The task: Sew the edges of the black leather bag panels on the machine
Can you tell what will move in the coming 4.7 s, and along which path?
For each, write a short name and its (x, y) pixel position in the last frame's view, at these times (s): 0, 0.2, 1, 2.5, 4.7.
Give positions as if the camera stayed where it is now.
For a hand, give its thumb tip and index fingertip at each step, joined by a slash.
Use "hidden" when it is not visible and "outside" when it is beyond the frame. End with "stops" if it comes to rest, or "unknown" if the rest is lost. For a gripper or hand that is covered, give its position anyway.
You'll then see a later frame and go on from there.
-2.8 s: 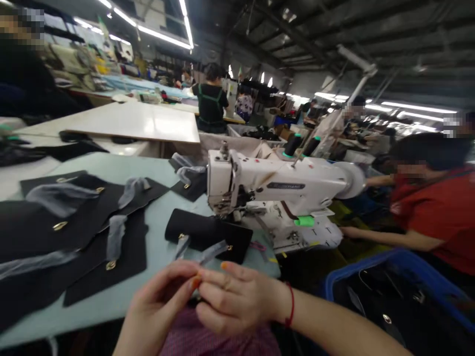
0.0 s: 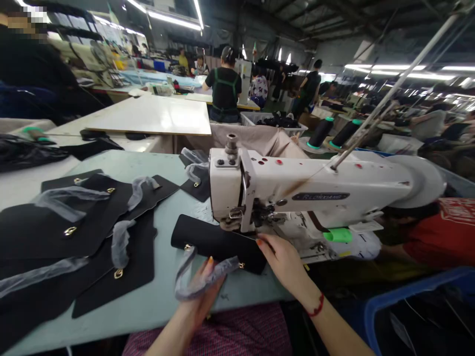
black leather bag panel with plastic-wrapped handle: (219, 244) (219, 245) (219, 250) (213, 244) (204, 246)
left hand: (217, 257)/(219, 255) (217, 247)/(226, 245) (217, 247)/(218, 240) (217, 234)/(214, 227) (218, 263)/(213, 266)
right hand: (260, 241)/(257, 238) (245, 239)/(248, 245) (237, 238)/(241, 249) (232, 238)/(233, 249) (235, 255)/(226, 278)

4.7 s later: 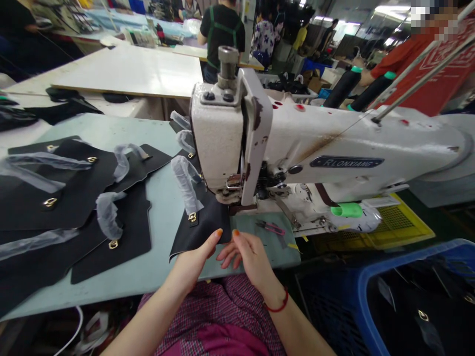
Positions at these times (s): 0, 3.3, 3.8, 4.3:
black leather bag panel with plastic-wrapped handle: (202, 220) (191, 217) (186, 207) (173, 215)
left hand: (217, 237)/(212, 239) (221, 236)/(223, 234) (181, 227)/(191, 194) (193, 232)/(206, 198)
right hand: (235, 230)/(225, 251) (232, 221)/(225, 223) (215, 208)/(216, 228) (220, 211)/(223, 229)

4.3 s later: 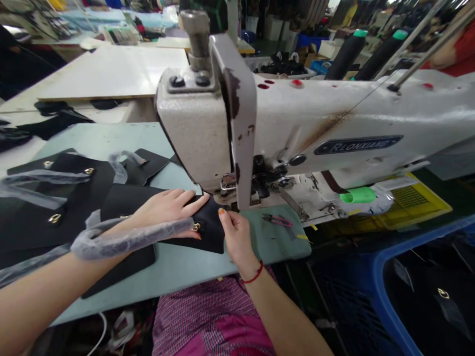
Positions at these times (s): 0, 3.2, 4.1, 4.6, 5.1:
black leather bag panel with plastic-wrapped handle: (174, 220) (177, 211) hidden hidden (179, 264)
left hand: (198, 234)/(207, 198) (191, 220)/(188, 229) unknown
right hand: (222, 210)/(228, 229) (224, 203)/(217, 218) (222, 228)/(216, 242) (221, 236)/(214, 250) (230, 236)/(229, 251)

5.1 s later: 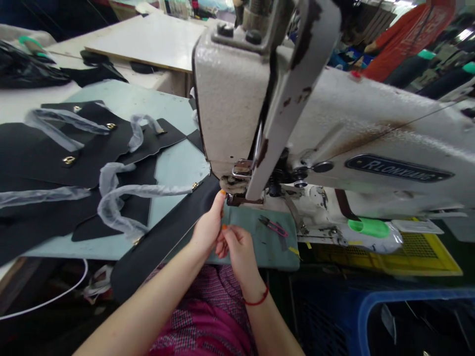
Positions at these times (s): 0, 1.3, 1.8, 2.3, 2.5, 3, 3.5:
black leather bag panel with plastic-wrapped handle: (167, 237) (168, 251) (169, 262) (176, 264) (187, 270) (215, 270) (212, 271)
left hand: (222, 196)/(224, 214) (220, 188)/(225, 174) (226, 196)/(233, 188) (225, 193)/(226, 178) (227, 194)/(230, 187) (232, 194)/(234, 189) (222, 187)/(226, 184)
right hand: (224, 227)/(219, 241) (221, 196)/(214, 210) (221, 197)/(215, 212) (221, 197)/(217, 213) (223, 198)/(221, 214) (227, 200)/(232, 218) (225, 202)/(233, 220)

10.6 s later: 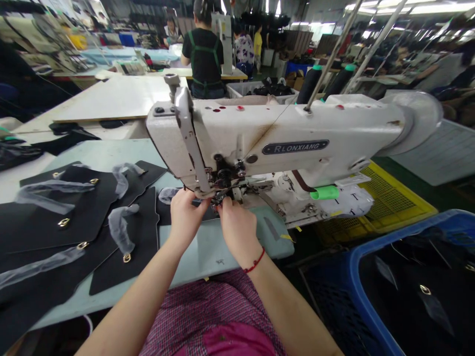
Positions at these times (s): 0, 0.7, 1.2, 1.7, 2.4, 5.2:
pink-handled thread snips: (220, 202) (244, 226) (257, 232) stops
left hand: (208, 196)/(205, 200) (204, 201)/(202, 207) (206, 203)/(205, 209) (210, 221)/(208, 226) (201, 209)/(202, 205) unknown
right hand: (221, 206)/(226, 207) (246, 229)/(248, 226) (224, 210)/(220, 209) (212, 211)/(213, 217) (208, 212)/(204, 217) (220, 210)/(215, 218)

